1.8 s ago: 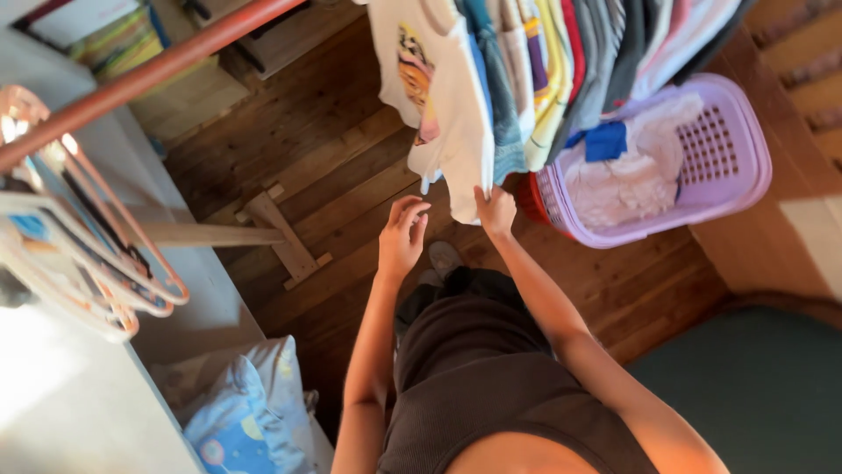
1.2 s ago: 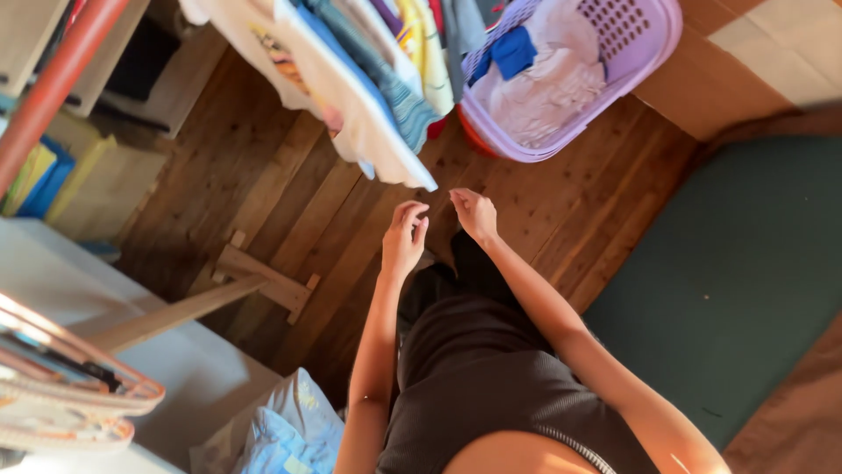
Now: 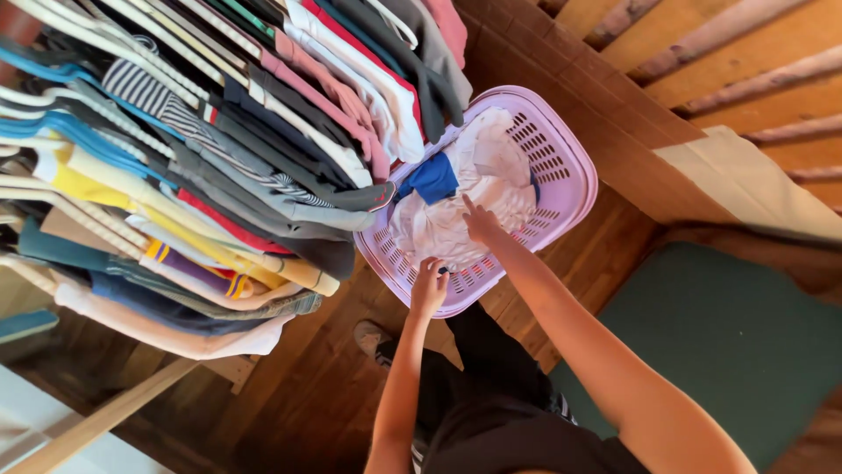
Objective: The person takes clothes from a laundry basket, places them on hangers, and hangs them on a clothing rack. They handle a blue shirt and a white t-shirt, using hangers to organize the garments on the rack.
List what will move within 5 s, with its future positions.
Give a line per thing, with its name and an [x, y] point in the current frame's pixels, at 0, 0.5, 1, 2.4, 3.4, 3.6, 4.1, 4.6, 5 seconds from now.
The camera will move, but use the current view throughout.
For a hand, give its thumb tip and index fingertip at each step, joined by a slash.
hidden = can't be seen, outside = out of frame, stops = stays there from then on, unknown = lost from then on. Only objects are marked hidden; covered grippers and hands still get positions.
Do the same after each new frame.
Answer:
white t-shirt: [471, 211] [470, 209] [460, 252] [490, 329] [505, 286] [503, 303] [491, 284] [491, 298] [490, 292]
left hand: [448, 275]/[446, 262] [442, 267]/[439, 255] [458, 287]/[419, 237] [511, 346]/[462, 265] [499, 294]/[491, 258] [497, 290]/[486, 256] [491, 276]/[484, 267] [469, 274]/[472, 267] [451, 278]/[436, 259]
right hand: [470, 230]/[464, 218] [470, 235]/[465, 227] [512, 262]/[503, 257] [493, 276]/[482, 288] [499, 273]/[496, 258] [498, 263]/[490, 258] [491, 270]/[490, 262] [488, 278]/[487, 267] [509, 254]/[503, 257]

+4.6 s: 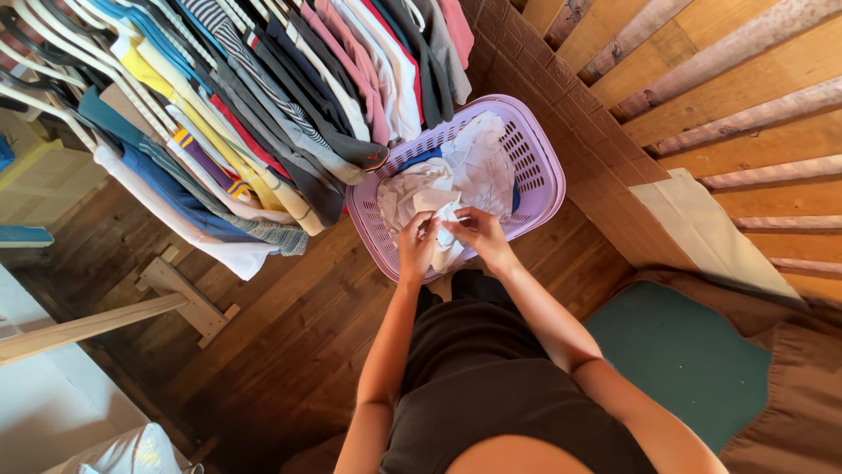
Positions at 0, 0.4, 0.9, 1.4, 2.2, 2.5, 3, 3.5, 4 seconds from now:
white t-shirt: [443, 221] [443, 211] [457, 220] [447, 221] [419, 221] [422, 217] [442, 210] [446, 212] [445, 217]
left hand: [434, 220]/[439, 216] [418, 215]/[409, 196] [436, 222]/[439, 217] [398, 210]/[418, 197] [386, 203]/[409, 190] [370, 200]/[384, 190] [455, 228]/[442, 210] [402, 216]/[411, 226] [395, 222]/[406, 233]
right hand: [449, 221]/[451, 216] [470, 205]/[465, 209] [478, 203]/[473, 206] [509, 187]/[509, 187] [444, 219]/[440, 217] [462, 200]/[461, 201] [460, 205]/[459, 207] [508, 179]/[505, 180] [511, 184]/[512, 183]

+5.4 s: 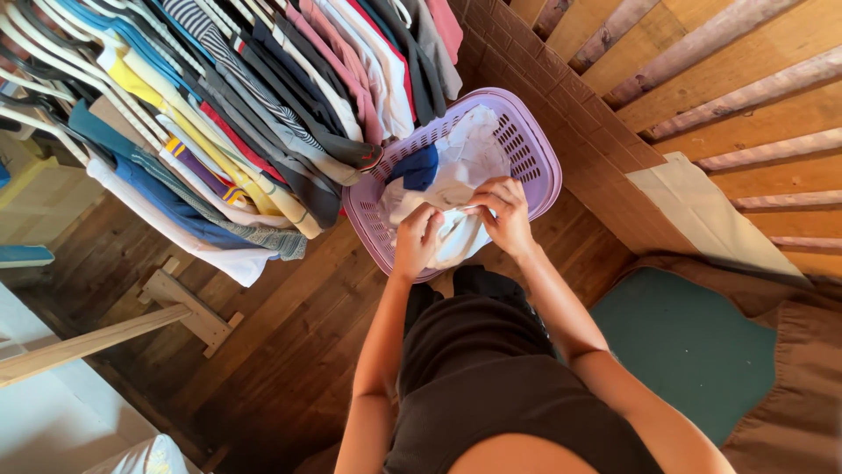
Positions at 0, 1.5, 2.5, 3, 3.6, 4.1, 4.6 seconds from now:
white t-shirt: [454, 226] [427, 216] [451, 223] [440, 205] [432, 216] [438, 223] [450, 210]
left hand: [439, 212]/[441, 220] [376, 210]/[383, 216] [432, 212]/[430, 211] [404, 210]/[406, 210] [400, 207]/[406, 206] [410, 201]/[407, 194] [451, 213]/[449, 207]
right hand: [465, 204]/[470, 204] [444, 212]/[446, 212] [481, 196]/[481, 198] [502, 181]/[503, 182] [449, 222]/[452, 217] [455, 206]/[458, 207] [471, 194]/[472, 200]

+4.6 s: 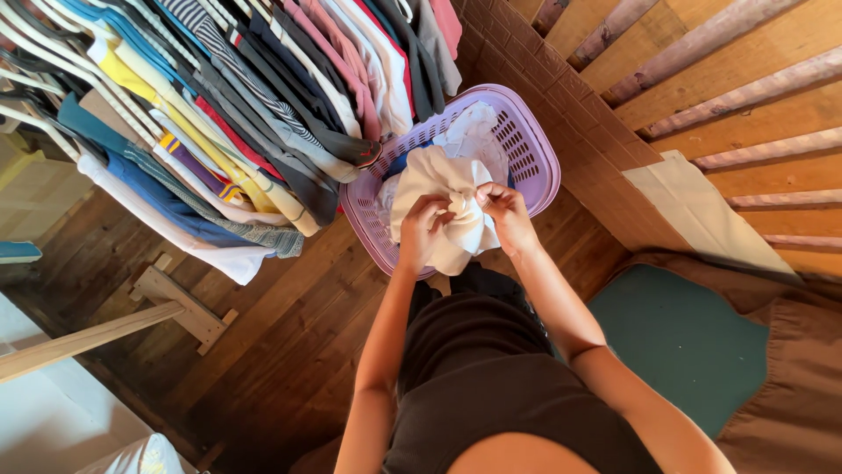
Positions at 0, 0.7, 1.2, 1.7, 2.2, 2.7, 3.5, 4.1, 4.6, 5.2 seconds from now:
white t-shirt: [450, 208] [432, 210] [449, 211] [466, 201] [454, 210] [437, 213] [453, 204] [446, 212] [438, 215] [449, 214]
left hand: [451, 211]/[449, 205] [431, 195]/[427, 197] [434, 199]/[428, 186] [455, 220]/[439, 203] [416, 196]/[425, 204] [408, 192]/[421, 201] [464, 226]/[453, 210] [420, 204]/[430, 223] [405, 195]/[416, 210] [457, 217]/[449, 210]
right hand: [472, 192]/[472, 199] [445, 216]/[455, 202] [467, 201]/[465, 204] [493, 190]/[490, 196] [488, 184]/[489, 185] [447, 221]/[447, 216] [480, 186]/[476, 199] [464, 193]/[473, 176] [460, 209]/[461, 210] [461, 192]/[462, 210]

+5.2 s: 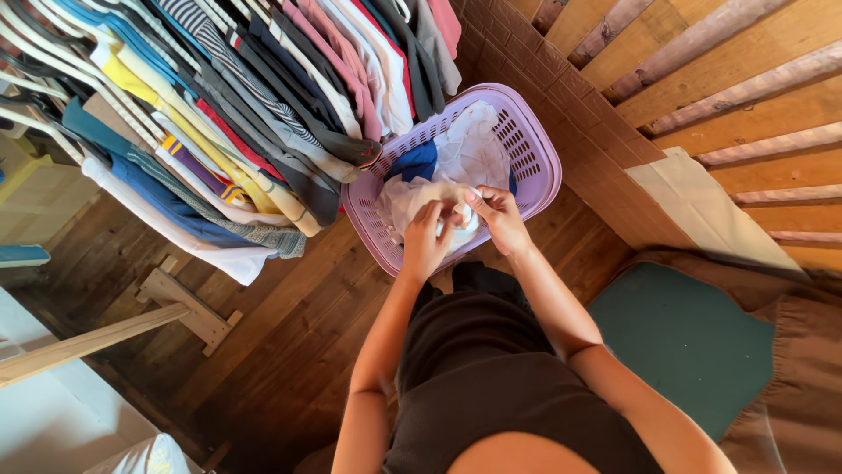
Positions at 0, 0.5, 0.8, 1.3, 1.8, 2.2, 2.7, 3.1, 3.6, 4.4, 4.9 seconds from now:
white t-shirt: [450, 211] [445, 223] [431, 213] [397, 203] [417, 213] [399, 195] [443, 203] [434, 210] [406, 195] [430, 221] [450, 199]
left hand: [459, 214]/[450, 207] [407, 199]/[433, 212] [389, 200]/[407, 220] [278, 188]/[308, 195] [318, 180]/[348, 202] [326, 160]/[349, 172] [450, 204]/[447, 193] [437, 193]/[438, 197] [365, 157]/[367, 152] [426, 188]/[413, 201] [431, 190]/[431, 188]
right hand: [463, 189]/[464, 206] [486, 184]/[480, 218] [457, 212]/[447, 179] [464, 211]/[470, 204] [430, 205]/[455, 159] [465, 189]/[459, 185] [449, 201]/[452, 202] [450, 220]/[441, 219] [453, 206]/[454, 206] [458, 207]/[454, 201] [467, 193]/[458, 173]

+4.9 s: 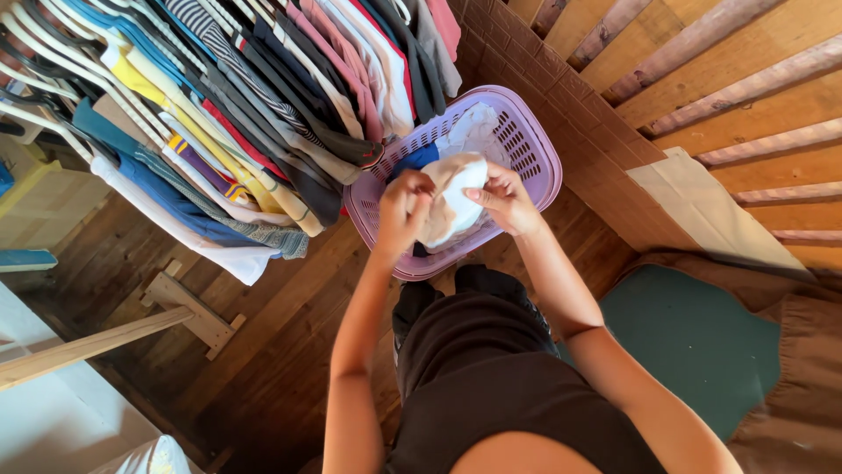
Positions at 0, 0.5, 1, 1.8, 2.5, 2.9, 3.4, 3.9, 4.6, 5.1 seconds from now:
white t-shirt: [450, 198] [462, 197] [440, 198] [455, 195] [440, 205] [439, 209] [455, 219] [468, 225] [496, 216] [508, 215]
left hand: [431, 188]/[431, 187] [432, 203]/[423, 223] [438, 194]/[434, 215] [444, 204]/[442, 198] [405, 199]/[410, 198] [400, 193]/[406, 190] [432, 200]/[436, 201] [460, 236]/[455, 198] [461, 220]/[474, 188] [441, 186]/[446, 179]
right hand: [466, 191]/[457, 171] [487, 155]/[486, 152] [453, 204]/[455, 203] [488, 185]/[481, 192] [467, 194]/[469, 184] [467, 196]/[467, 198] [470, 198]/[466, 189] [468, 218]/[468, 226] [522, 199]/[503, 216] [582, 188]/[570, 197]

